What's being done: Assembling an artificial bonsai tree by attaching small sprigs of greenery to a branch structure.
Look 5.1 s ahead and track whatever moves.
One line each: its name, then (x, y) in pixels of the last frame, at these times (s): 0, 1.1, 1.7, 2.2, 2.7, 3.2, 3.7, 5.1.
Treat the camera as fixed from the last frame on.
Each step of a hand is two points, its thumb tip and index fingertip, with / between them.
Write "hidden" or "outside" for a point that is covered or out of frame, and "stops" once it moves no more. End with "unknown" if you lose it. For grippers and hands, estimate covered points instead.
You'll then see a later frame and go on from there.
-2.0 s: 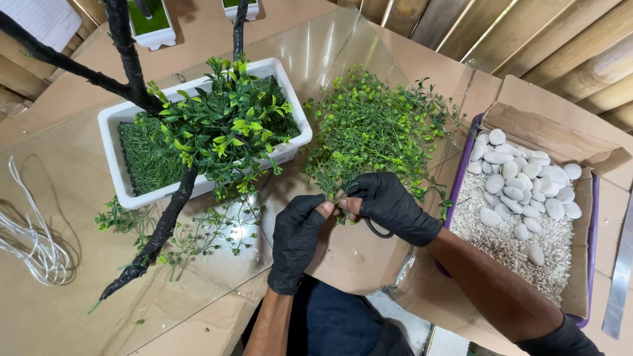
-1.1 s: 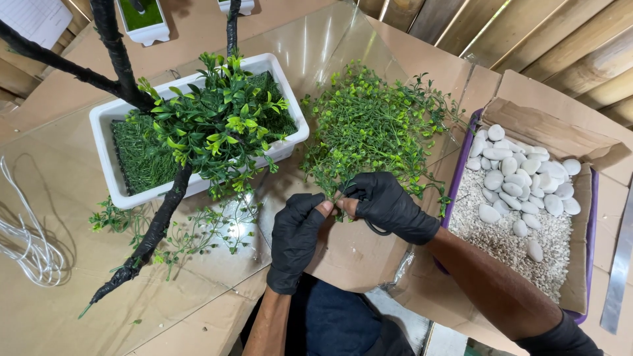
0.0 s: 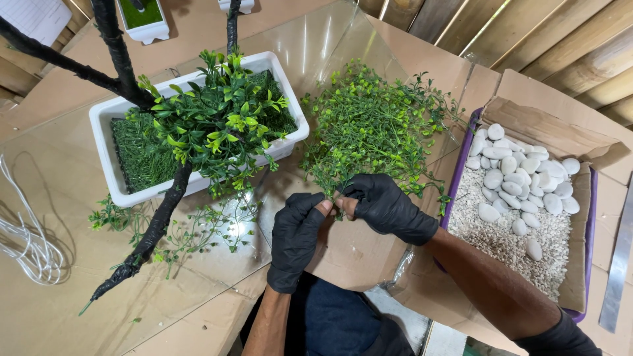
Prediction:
bright green leafy sprig: (331, 189) (331, 187) (332, 187) (332, 188) (331, 186) (337, 186) (335, 182) (346, 181)
left hand: (331, 203)/(330, 195) (330, 204)/(330, 197) (335, 204)/(328, 199) (335, 203)/(328, 200) (332, 203)/(323, 198) (333, 202)/(324, 194) (336, 204)/(326, 194) (334, 185)/(326, 180)
right hand: (337, 199)/(341, 204) (336, 196)/(340, 204) (337, 198)/(341, 204) (338, 196)/(341, 209) (338, 187)/(340, 197) (335, 195)/(339, 190) (339, 196)/(346, 185) (345, 186)/(347, 179)

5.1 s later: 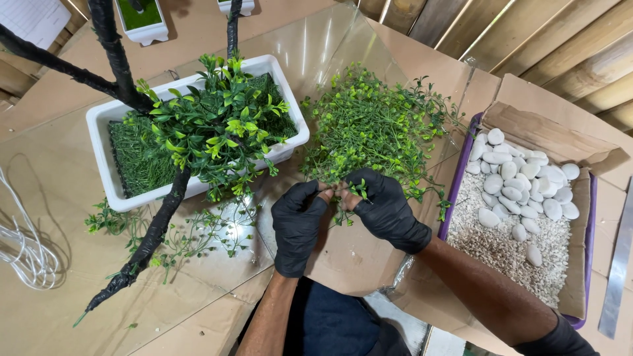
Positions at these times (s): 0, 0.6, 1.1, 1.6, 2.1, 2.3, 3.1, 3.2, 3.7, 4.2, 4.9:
bright green leafy sprig: (346, 185) (333, 184) (339, 174) (336, 170) (351, 173) (358, 179) (283, 121) (275, 120) (277, 132) (273, 113) (260, 119)
left hand: (334, 189)/(326, 183) (326, 195)/(319, 184) (335, 196)/(326, 185) (327, 193)/(319, 184) (301, 199)/(295, 171) (265, 201)/(255, 170) (251, 207)/(269, 142) (259, 185)/(275, 120) (239, 140)/(247, 83) (244, 120)/(245, 74) (230, 114)/(222, 79)
right hand: (345, 190)/(347, 183) (344, 184)/(346, 175) (347, 185)/(348, 190) (344, 185)/(344, 180) (354, 188)/(363, 173) (355, 186)/(352, 173) (291, 147)/(285, 114) (292, 158)/(292, 116) (301, 143)/(295, 105) (274, 149)/(278, 110) (261, 128)/(267, 113)

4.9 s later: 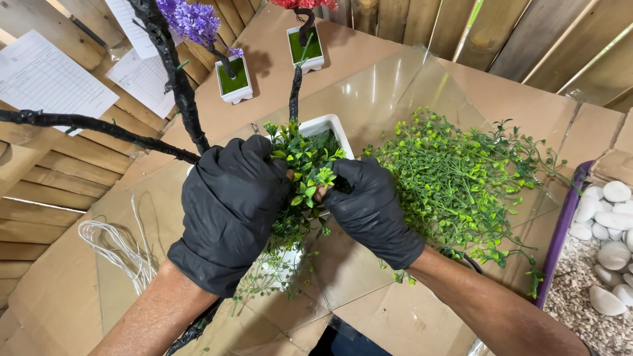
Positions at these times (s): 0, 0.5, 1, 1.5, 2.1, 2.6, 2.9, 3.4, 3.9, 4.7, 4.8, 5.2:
bright green leafy sprig: (314, 180) (315, 176) (320, 167) (315, 170) (317, 163) (313, 166) (310, 170) (309, 171) (311, 171) (318, 171) (319, 175) (320, 168)
left hand: (285, 180)/(279, 153) (281, 166)/(269, 144) (293, 166)/(290, 155) (286, 171)/(307, 128) (291, 163)/(308, 140) (279, 166)/(299, 147) (288, 156)/(291, 131) (281, 160)/(295, 151) (289, 163)/(294, 130) (289, 181)/(300, 171) (301, 190)/(303, 179) (298, 188)/(307, 176)
right hand: (317, 184)/(323, 171) (333, 195)/(339, 164) (330, 177)/(326, 192) (321, 180)/(326, 188) (313, 178)/(342, 198) (314, 179)/(338, 196) (312, 180)/(335, 196) (312, 181)/(319, 194) (308, 183)/(307, 180) (318, 186)/(313, 189) (318, 185)/(317, 193) (324, 191)/(323, 199)

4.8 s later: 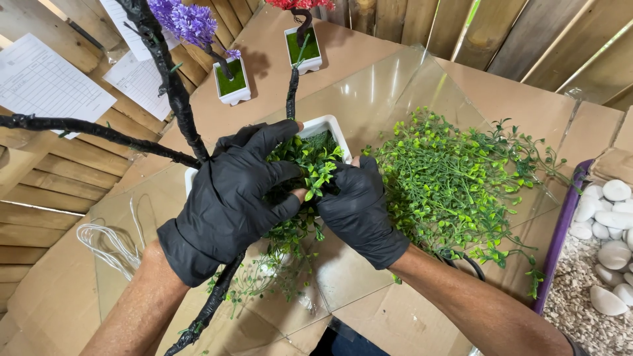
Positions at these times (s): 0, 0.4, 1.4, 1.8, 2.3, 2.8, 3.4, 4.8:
bright green leafy sprig: (318, 176) (319, 169) (311, 164) (311, 162) (310, 163) (310, 165) (308, 164) (304, 166)
left hand: (300, 192)/(302, 180) (297, 189)/(305, 177) (276, 176)/(292, 164) (278, 171)/(289, 165) (279, 170)/(288, 162) (277, 171)/(287, 164) (275, 173)/(286, 167) (268, 176)/(282, 168)
right hand: (317, 186)/(316, 194) (323, 192)/(322, 201) (306, 183)/(322, 197) (308, 181)/(319, 191) (308, 183)/(328, 197) (307, 184)/(333, 202) (300, 183)/(324, 204) (296, 182)/(328, 205)

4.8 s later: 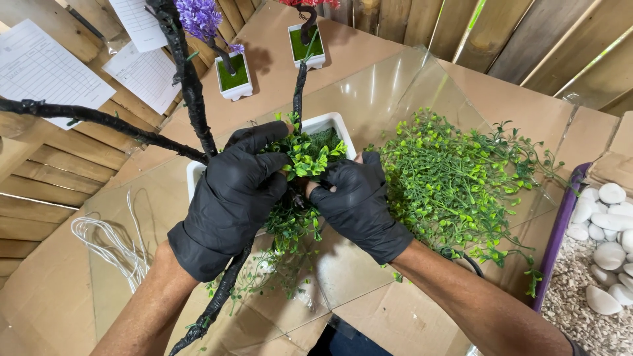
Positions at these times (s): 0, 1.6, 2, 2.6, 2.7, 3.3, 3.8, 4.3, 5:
bright green leafy sprig: (314, 161) (308, 181) stops
left hand: (277, 171)/(292, 163) (259, 228)/(268, 204) (203, 341)/outside (392, 306)/(394, 276) (407, 287)/(407, 257) (411, 265)/(409, 227) (409, 262)/(403, 225) stops
right hand: (303, 178)/(334, 202) (437, 190)/(434, 177) (481, 193)/(482, 181) (458, 204)/(469, 199) (455, 207)/(465, 202) (412, 260)/(413, 253) (427, 231)/(428, 208) (465, 234)/(456, 222) (522, 190)/(514, 160)

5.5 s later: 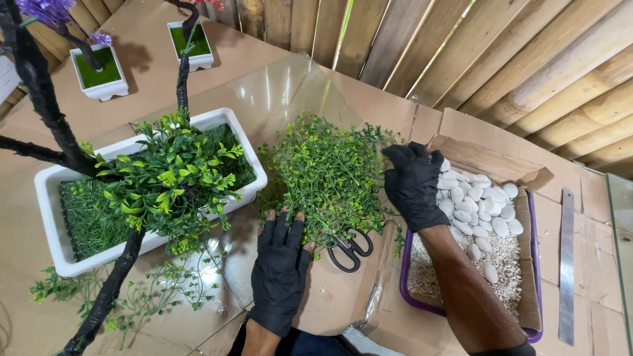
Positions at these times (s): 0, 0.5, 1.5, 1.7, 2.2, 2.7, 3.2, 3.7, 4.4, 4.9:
dark green leafy sprig: (376, 138) (376, 138) (376, 138) (367, 137) (373, 115) (332, 176) (333, 201) (279, 277) (260, 332) (267, 347)
small dark green sprig: hidden hidden hidden hidden hidden hidden hidden hidden (285, 188) (351, 206)
left hand: (310, 244)/(300, 215) (312, 253)/(291, 216) (283, 249)/(284, 237) (280, 248)/(284, 236) (280, 247)/(281, 234) (279, 247)/(277, 228) (278, 245)/(271, 223) (270, 281)/(265, 254) (256, 334)/(244, 313) (258, 350)/(250, 321)
right hand: (393, 172)/(383, 152) (343, 189)/(344, 173) (359, 157)/(357, 150) (375, 139)/(370, 114) (388, 113)/(390, 104) (346, 170)/(353, 158) (339, 186)/(339, 176) (279, 264)/(275, 250) (274, 188)/(269, 176) (349, 207)/(347, 188)

